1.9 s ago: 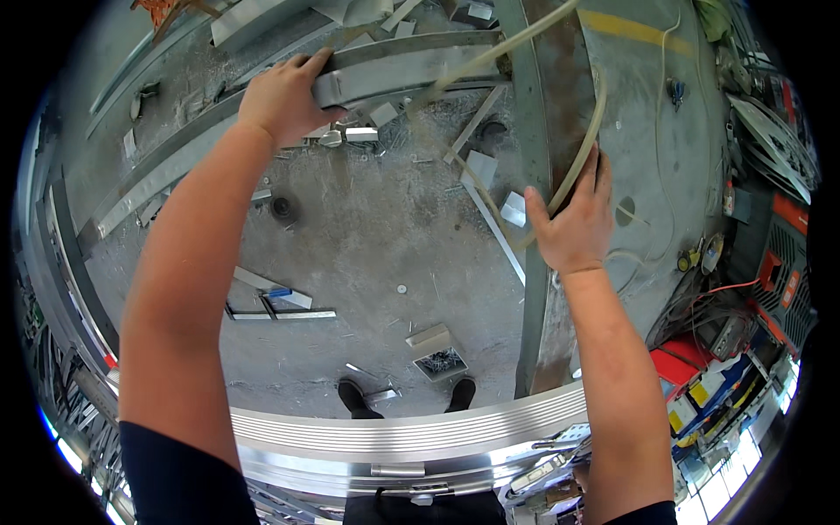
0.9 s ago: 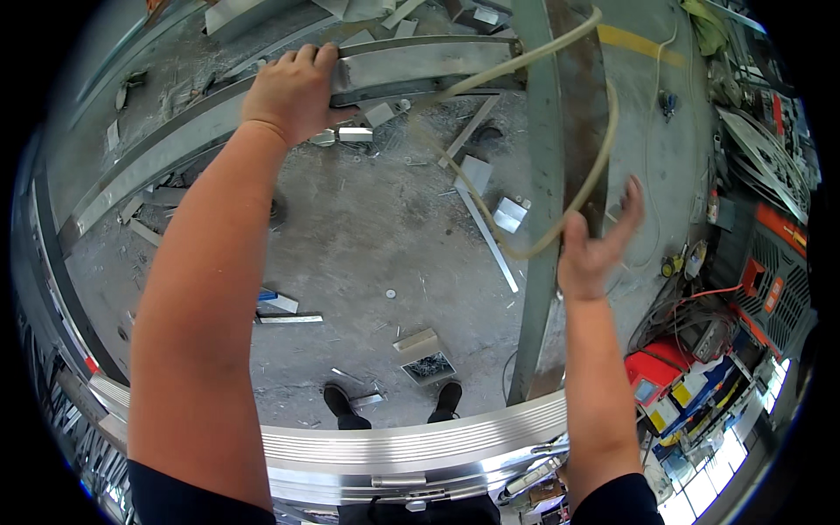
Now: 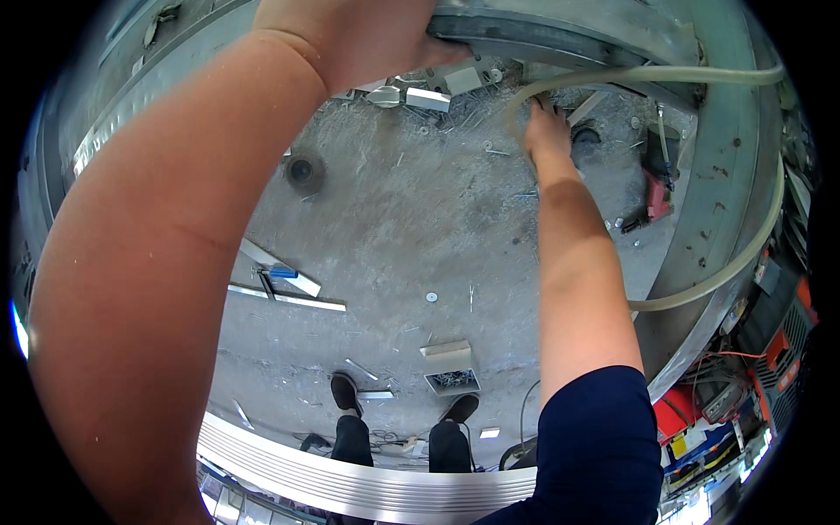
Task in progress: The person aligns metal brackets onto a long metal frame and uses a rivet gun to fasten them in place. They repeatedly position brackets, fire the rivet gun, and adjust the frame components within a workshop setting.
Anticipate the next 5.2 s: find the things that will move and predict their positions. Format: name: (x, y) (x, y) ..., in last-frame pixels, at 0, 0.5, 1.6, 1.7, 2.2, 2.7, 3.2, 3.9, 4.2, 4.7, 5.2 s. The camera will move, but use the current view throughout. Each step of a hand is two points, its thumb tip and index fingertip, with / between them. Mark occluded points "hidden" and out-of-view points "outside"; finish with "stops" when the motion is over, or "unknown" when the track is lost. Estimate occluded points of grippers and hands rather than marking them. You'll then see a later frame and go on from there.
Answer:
steel hinge leaf with pin: hidden hidden hidden hidden hidden (581, 506) (581, 506) (581, 506) (581, 506) (581, 506) (585, 485)
small metal washer: hidden (550, 130) hidden hidden hidden hidden hidden (488, 511) (496, 523) outside (517, 508)
left hand: (449, 44)/outside (449, 48)/outside (438, 46)/outside (440, 50)/outside (434, 47)/outside (320, 416)/(296, 379) (300, 458)/(285, 441) (303, 450)/(290, 434) (310, 476)/(295, 465) outside (513, 516)/(508, 503)
right hand: (534, 120)/(533, 100) (543, 132)/(549, 128) (419, 250)/(431, 219) (453, 366)/(464, 339) (603, 367)/(603, 360) (619, 344)/(620, 339) (591, 359)/(605, 334) (492, 512)/(488, 503) (499, 524)/(499, 516) outside (578, 485)/(615, 474)

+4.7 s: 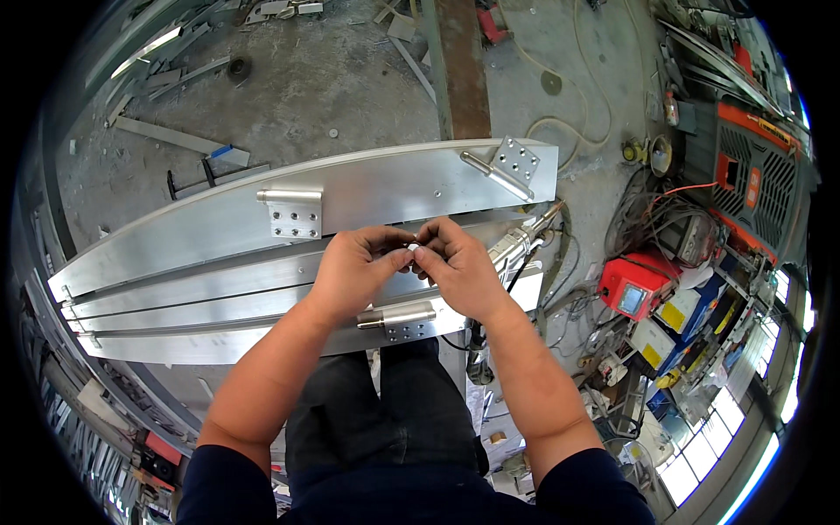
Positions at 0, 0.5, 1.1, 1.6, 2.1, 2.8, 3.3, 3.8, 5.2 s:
steel hinge leaf with hollow barrel: (294, 211) (294, 211) (294, 211) (294, 211) (311, 207) (297, 291) (263, 318) (266, 317) (300, 281)
small metal washer: (412, 248) (426, 184) (450, 160) hidden hidden hidden hidden hidden hidden
left hand: (408, 253)/(411, 245) (423, 189)/(416, 190) (447, 168)/(444, 160) (465, 192)/(469, 169) (329, 215)/(325, 180) (277, 299)/(280, 281) (253, 327)/(247, 313) (253, 326)/(249, 308) (271, 297)/(272, 298)
right hand: (416, 253)/(416, 243) (504, 184)/(525, 137) (493, 205)/(524, 156) (491, 205)/(523, 158) (514, 189)/(531, 140) (410, 175)/(401, 147) (324, 183)/(307, 175) (338, 202)/(334, 204) (337, 292)/(346, 273)

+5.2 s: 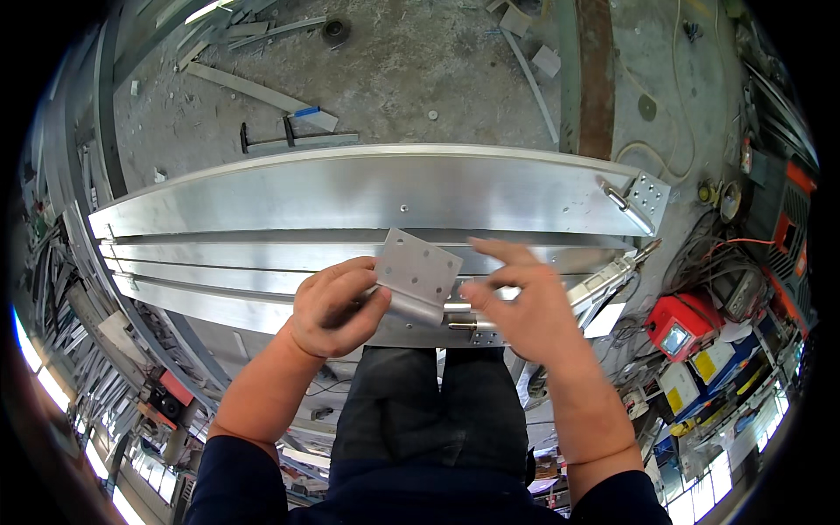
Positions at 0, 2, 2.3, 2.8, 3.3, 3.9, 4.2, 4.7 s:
steel hinge leaf with hollow barrel: (416, 276) (406, 268) (415, 276) (413, 263) (456, 217) (450, 231) (450, 234) (489, 224)
left hand: (378, 288)/(387, 292) (365, 257)/(382, 240) (377, 266)/(391, 249) (383, 242)/(397, 241) (404, 248)/(385, 224) (410, 227)/(404, 189) (407, 259)/(402, 234) (430, 243)/(409, 235)
right hand: (462, 297)/(468, 276) (432, 247)/(448, 191) (496, 187)/(516, 158) (440, 308)/(430, 259) (481, 223)/(481, 202) (477, 234)/(479, 210) (477, 236)/(483, 214) (510, 228)/(522, 207)

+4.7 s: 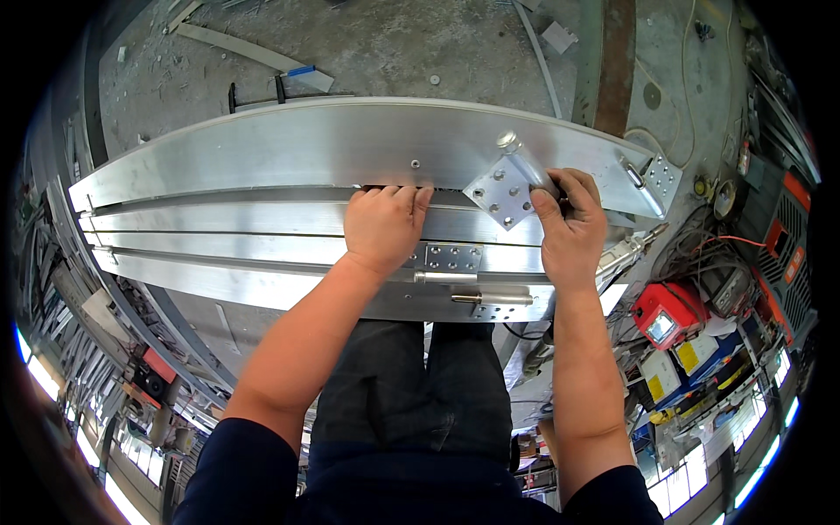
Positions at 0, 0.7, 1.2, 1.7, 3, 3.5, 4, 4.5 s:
steel hinge leaf with hollow barrel: (512, 185) (562, 213) (468, 209) (448, 210) (455, 207) (452, 206) (450, 204) (445, 201)
silver handheld welding gun: (619, 256) (619, 256) (619, 256) (619, 256) (619, 256) (618, 292) (614, 284) (622, 391)
left hand: (434, 207)/(412, 198) (466, 172)/(464, 148) (406, 210)/(393, 185) (429, 219)/(421, 182) (431, 219)/(434, 179) (431, 217)/(432, 180) (432, 217)/(429, 177) (424, 217)/(425, 175)
right hand: (529, 193)/(540, 173) (578, 229)/(587, 213) (495, 213)/(502, 193) (480, 212)/(476, 189) (504, 227)/(517, 201) (589, 285)/(607, 273) (572, 289)/(614, 270) (589, 392)/(586, 359)

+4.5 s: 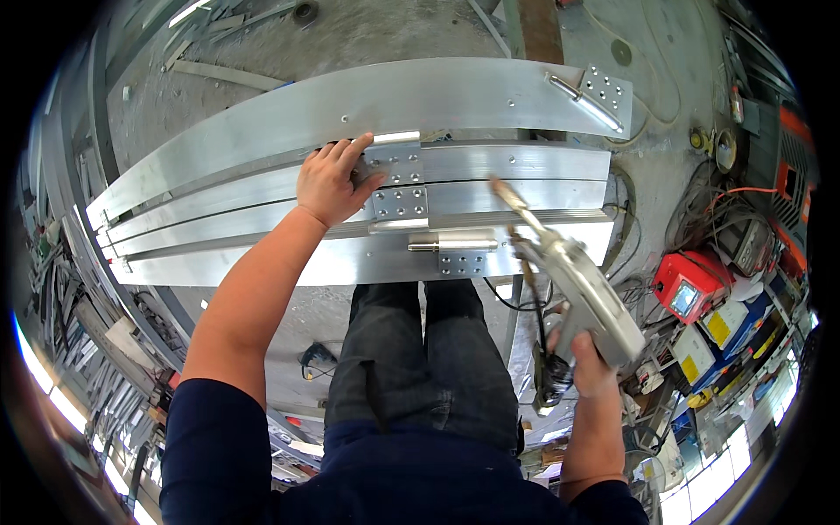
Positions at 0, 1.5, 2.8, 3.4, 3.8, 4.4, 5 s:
silver handheld welding gun: (587, 295) (540, 229) (573, 287) (377, 334) (285, 288) (288, 267) (292, 267)
left hand: (378, 176)/(370, 135) (379, 175)/(370, 138) (378, 177)/(369, 136) (373, 148)/(371, 127) (400, 152)/(417, 120) (411, 143)/(416, 131) (246, 134)/(218, 99)
right hand: (574, 334)/(570, 300) (520, 258)/(514, 247) (564, 323)/(548, 296) (370, 370)/(388, 339) (301, 319)/(335, 292) (300, 293)/(333, 274) (298, 297)/(330, 280)

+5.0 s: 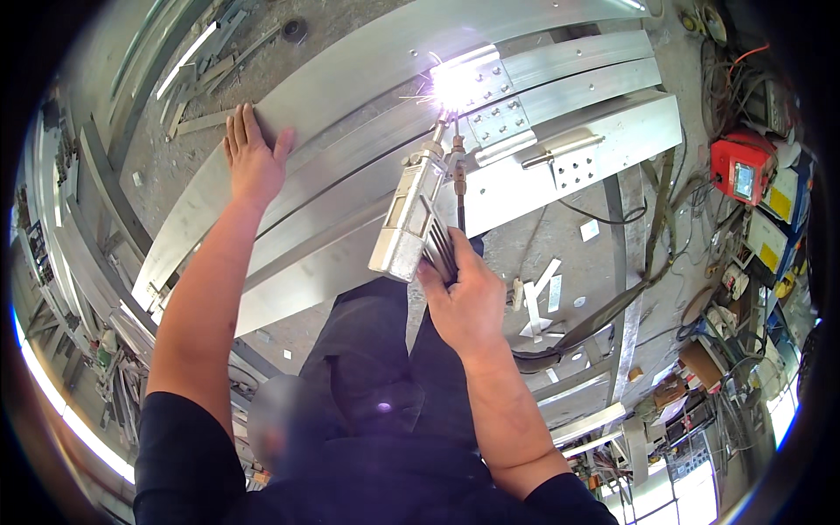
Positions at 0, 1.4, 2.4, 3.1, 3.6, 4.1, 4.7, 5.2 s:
steel hinge leaf with pin: (571, 159) (571, 159) (571, 159) (574, 154) (596, 130) (579, 129) (563, 134) (564, 136)
silver handheld welding gun: (411, 214) (660, 104) (648, 88) stops
left hand: (289, 129)/(245, 105) (414, 162)/(355, 133) stops
right hand: (418, 265)/(449, 231) (648, 138)/(659, 127) (611, 186)/(618, 187) (553, 189)/(585, 162) (581, 160)/(608, 138) (561, 163)/(588, 139) (549, 178)/(565, 140) (558, 181)/(569, 133)

